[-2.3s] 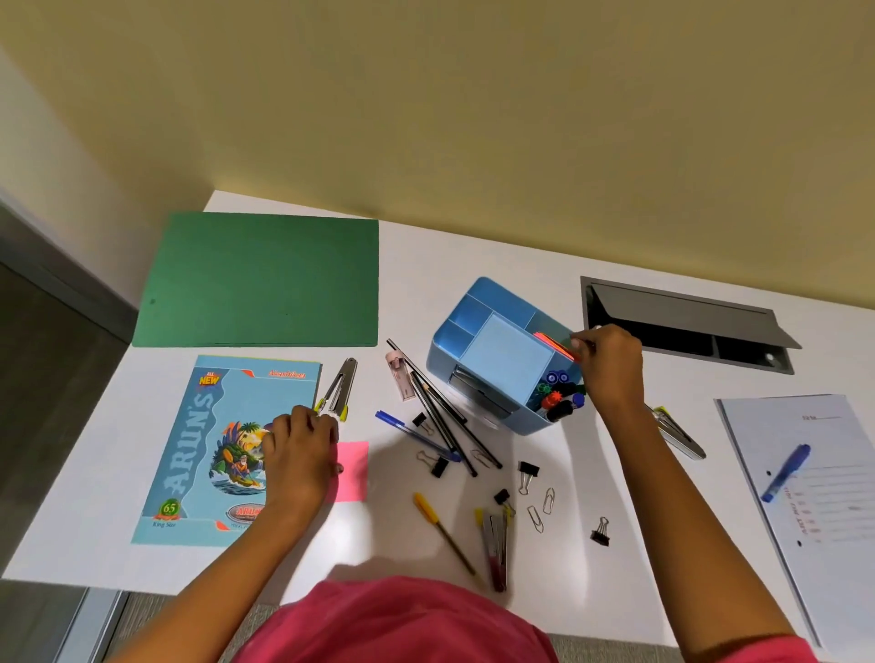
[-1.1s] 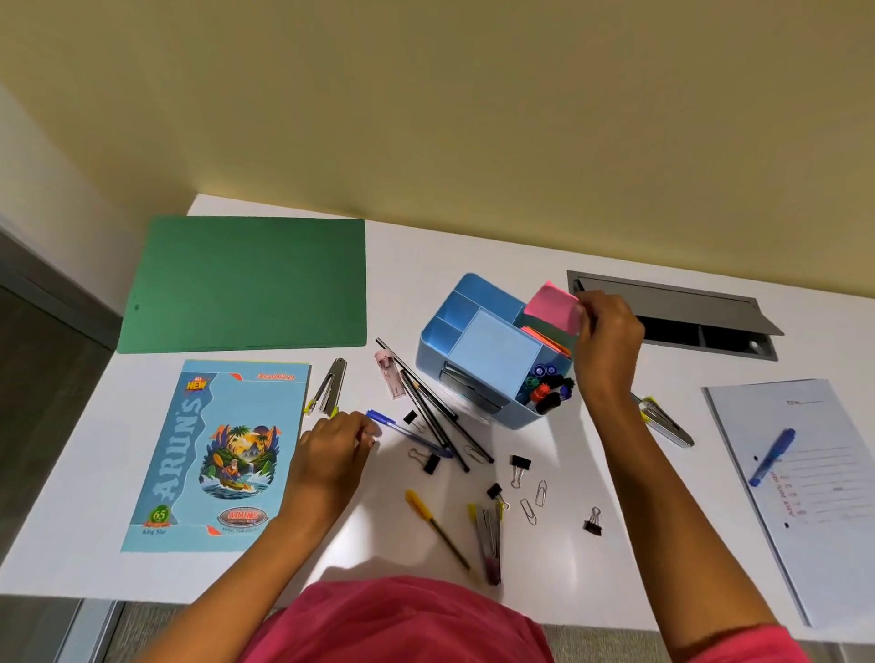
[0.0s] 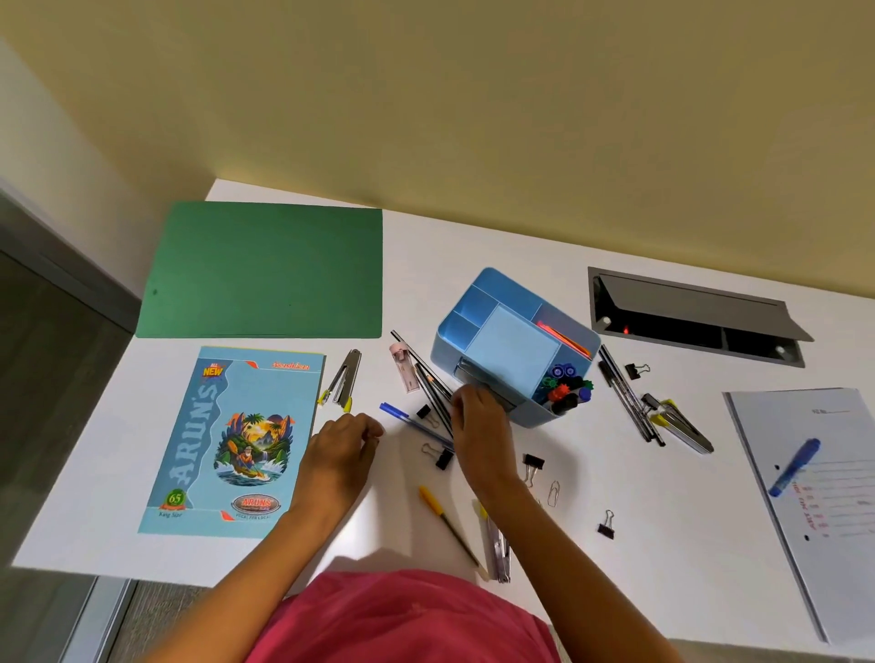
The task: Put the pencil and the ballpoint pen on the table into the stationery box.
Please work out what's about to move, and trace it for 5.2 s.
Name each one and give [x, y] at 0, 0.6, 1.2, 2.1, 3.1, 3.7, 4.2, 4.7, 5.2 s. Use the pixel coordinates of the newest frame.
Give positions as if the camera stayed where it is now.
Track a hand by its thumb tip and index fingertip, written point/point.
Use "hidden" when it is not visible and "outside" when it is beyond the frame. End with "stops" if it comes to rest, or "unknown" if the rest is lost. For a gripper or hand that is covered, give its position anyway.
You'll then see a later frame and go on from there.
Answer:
black pencil: [435, 399] [439, 396] [431, 380] [479, 314] [457, 302] stops
black pencil: [425, 368] [425, 368] [425, 368] [425, 368] [430, 378] [398, 366] [455, 344] [475, 313] [464, 305]
left hand: [368, 439]/[377, 435] [384, 428]/[391, 424] [407, 374]/[411, 360] [399, 420]/[403, 413] [401, 425]/[404, 415] [407, 407]/[412, 402] [431, 407]/[431, 396] [407, 416]/[409, 410] [399, 412]/[405, 403]
right hand: [452, 405]/[454, 403] [443, 418]/[456, 416] [418, 385]/[430, 384] [492, 325]/[506, 312] [460, 418]/[467, 408] [449, 411]/[448, 418] [458, 331]/[459, 338] [473, 317]/[474, 317] [440, 405]/[448, 395]

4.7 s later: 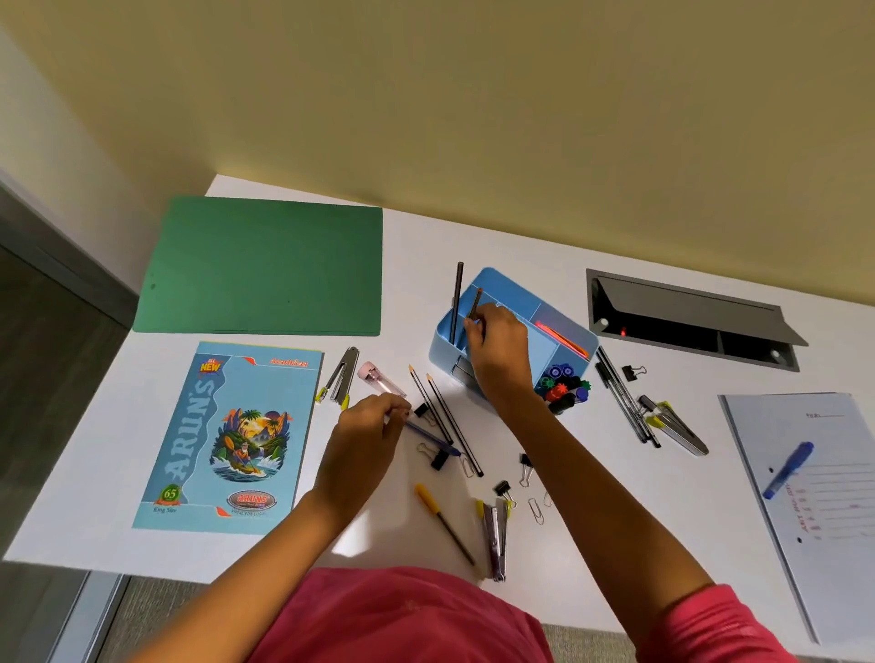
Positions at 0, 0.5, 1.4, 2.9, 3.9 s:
sharpened black pencil: [455, 424] [455, 424] [452, 389] [492, 314] [472, 309]
sharpened black pencil: [437, 417] [437, 417] [437, 417] [388, 400] [411, 404]
left hand: [404, 413]/[406, 408] [396, 410]/[402, 401] [399, 426]/[405, 421] [398, 394]/[391, 375] [408, 407]/[419, 405]
right hand: [471, 316]/[472, 316] [437, 404]/[445, 394] [459, 415]/[466, 392] [490, 306]/[491, 307] [411, 393]/[412, 389]

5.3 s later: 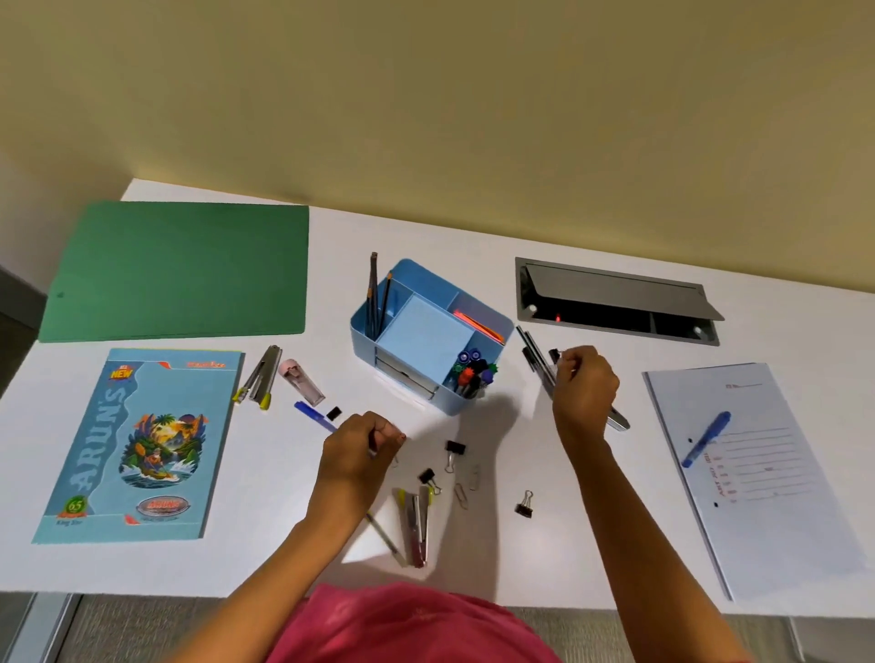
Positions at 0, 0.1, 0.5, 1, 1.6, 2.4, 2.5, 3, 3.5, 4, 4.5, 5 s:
black pencil: [536, 357] [536, 357] [547, 357] [552, 370] [551, 374] [550, 412] [528, 412] [398, 422] [303, 404] [289, 384] [332, 354] [351, 290]
black pencil: [541, 358] [541, 358] [551, 359] [550, 370] [549, 377] [571, 415] [577, 407] [494, 324] [383, 282] [362, 288] [362, 288] hidden
left hand: [396, 437]/[398, 445] [421, 441]/[423, 448] [481, 440]/[485, 447] [528, 429]/[532, 436] [525, 432]/[532, 438] [529, 398]/[531, 392] [508, 396]/[507, 387] [391, 405]/[395, 403] [313, 388]/[316, 387] [305, 378]/[312, 373] [319, 388]/[328, 379] [298, 398]/[309, 400]
right hand: [573, 358]/[569, 356] [572, 372]/[573, 369] [551, 402]/[562, 395] [565, 397]/[563, 393] [572, 425]/[567, 419] [549, 426]/[554, 429] [551, 419]/[556, 422] [480, 321]/[467, 327] [377, 287]/[385, 294] [374, 305]/[388, 294] [366, 319]/[360, 325] [364, 279]/[370, 279]

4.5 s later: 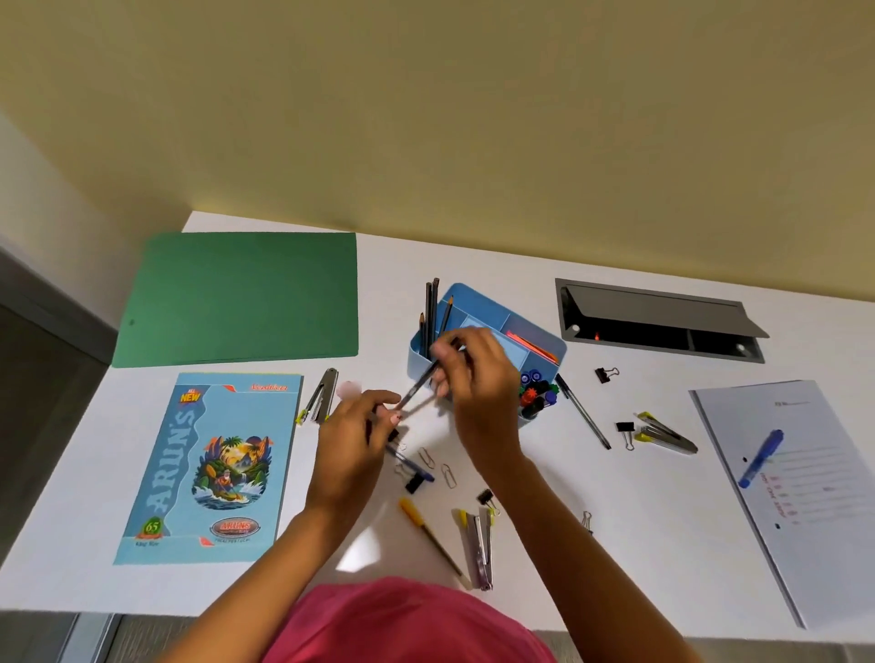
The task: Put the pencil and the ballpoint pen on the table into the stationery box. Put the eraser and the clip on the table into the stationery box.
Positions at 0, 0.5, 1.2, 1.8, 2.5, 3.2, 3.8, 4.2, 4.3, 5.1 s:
black pencil: [425, 379] [432, 314] hidden hidden hidden hidden hidden hidden hidden hidden
pink eraser: [350, 391] [350, 391] [350, 391] [350, 384] [438, 411] [442, 333] [440, 345] [439, 353] [436, 354] hidden
yellow and silver stapler: [320, 396] [320, 396] [320, 396] [320, 396] [320, 396] [320, 396] [320, 396] [320, 396] [320, 396] [381, 398]
left hand: [393, 411]/[402, 402] [373, 420]/[382, 422] [372, 443]/[379, 446] [360, 436]/[376, 413] [434, 396]/[446, 381] [395, 350]/[406, 332] [429, 312]/[444, 287] [401, 329]/[418, 305] [381, 341]/[392, 322] [384, 398]/[382, 407]
right hand: [446, 344]/[439, 350] [432, 304]/[434, 304] [539, 413]/[541, 406] [515, 470]/[511, 464] [471, 421]/[476, 394] [449, 326]/[449, 313] [434, 356]/[440, 348] [445, 352]/[445, 353] [447, 364]/[447, 363] [428, 422]/[425, 410]

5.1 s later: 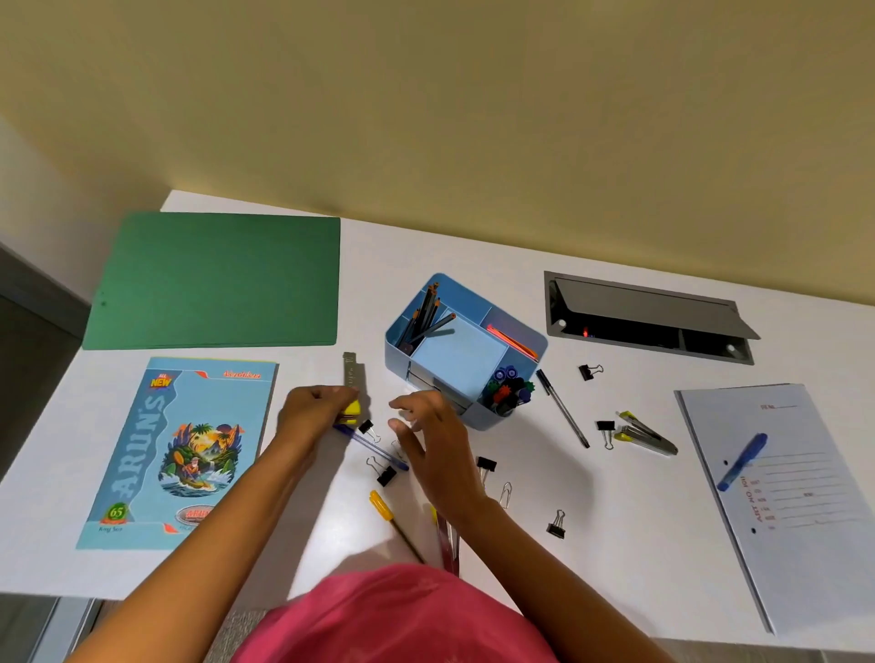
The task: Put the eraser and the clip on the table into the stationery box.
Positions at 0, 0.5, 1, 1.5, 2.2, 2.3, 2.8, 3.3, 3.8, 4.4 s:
yellow and silver stapler: [353, 390] [443, 372] [509, 293] [487, 302] [501, 304] [502, 305] [508, 312] [508, 312] [493, 312] [478, 313]
yellow and silver stapler: [645, 433] [645, 433] [645, 433] [645, 433] [645, 433] [631, 427] [636, 387] [503, 268] [471, 301] [478, 303]
left hand: [355, 390]/[354, 399] [439, 387]/[450, 380] [474, 333]/[481, 322] [481, 270]/[496, 304] [485, 286]/[501, 300] [491, 295]/[512, 308] [491, 328]/[511, 327] [470, 329]/[458, 297] [456, 316]/[464, 302] [448, 314]/[455, 297]
right hand: [397, 417]/[394, 405] [459, 380]/[472, 375] [502, 296]/[519, 276] [487, 314]/[482, 293] [635, 428]/[628, 385] [642, 448]/[639, 409] [620, 395]/[638, 372] [488, 279]/[505, 258] [468, 309]/[471, 287] [497, 305]/[500, 291]

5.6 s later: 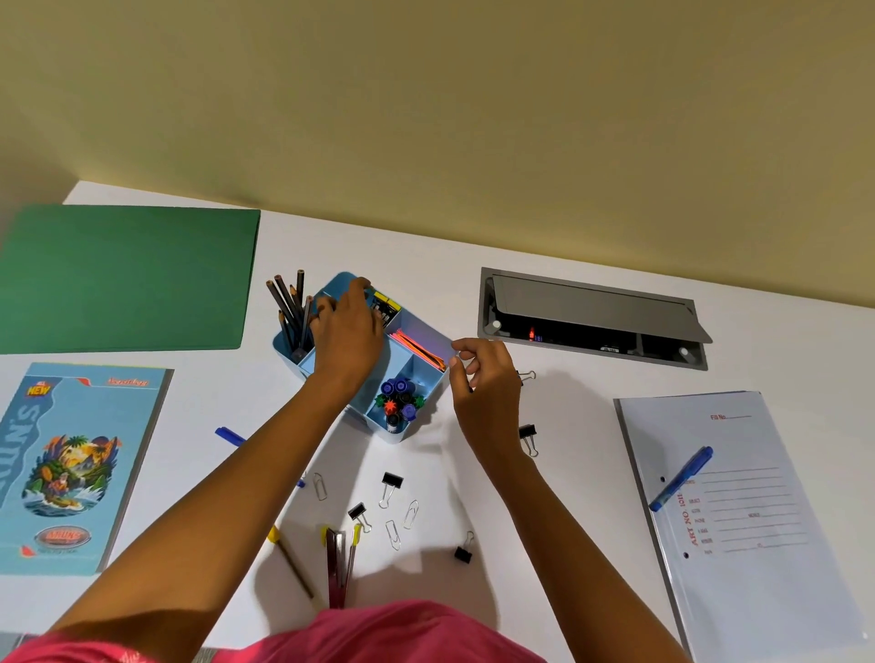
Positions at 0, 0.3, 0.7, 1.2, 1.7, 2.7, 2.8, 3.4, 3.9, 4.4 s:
yellow and silver stapler: [387, 302] [387, 302] [387, 302] [387, 302] [387, 302] [364, 297] [368, 295] [381, 300] [393, 305] hidden
yellow and silver stapler: [339, 565] [339, 565] [339, 565] [334, 573] [328, 502] [357, 255] [360, 251] [391, 250] [396, 253] [362, 268]
left hand: [373, 309]/[364, 285] [370, 332]/[373, 312] [321, 407]/[332, 390] [266, 499]/[285, 495] [240, 499]/[262, 491] [356, 322]/[350, 285] [357, 313]/[352, 282] [370, 302]/[357, 304] [359, 304]/[369, 303] [373, 332]/[366, 329]
right hand: [458, 356]/[459, 345] [475, 368]/[472, 355] [436, 432]/[420, 423] [317, 530]/[344, 495] [316, 495]/[326, 494] [353, 252]/[357, 241] [360, 247]/[363, 236] [391, 244]/[396, 237] [399, 247]/[406, 240] [358, 261]/[365, 251]

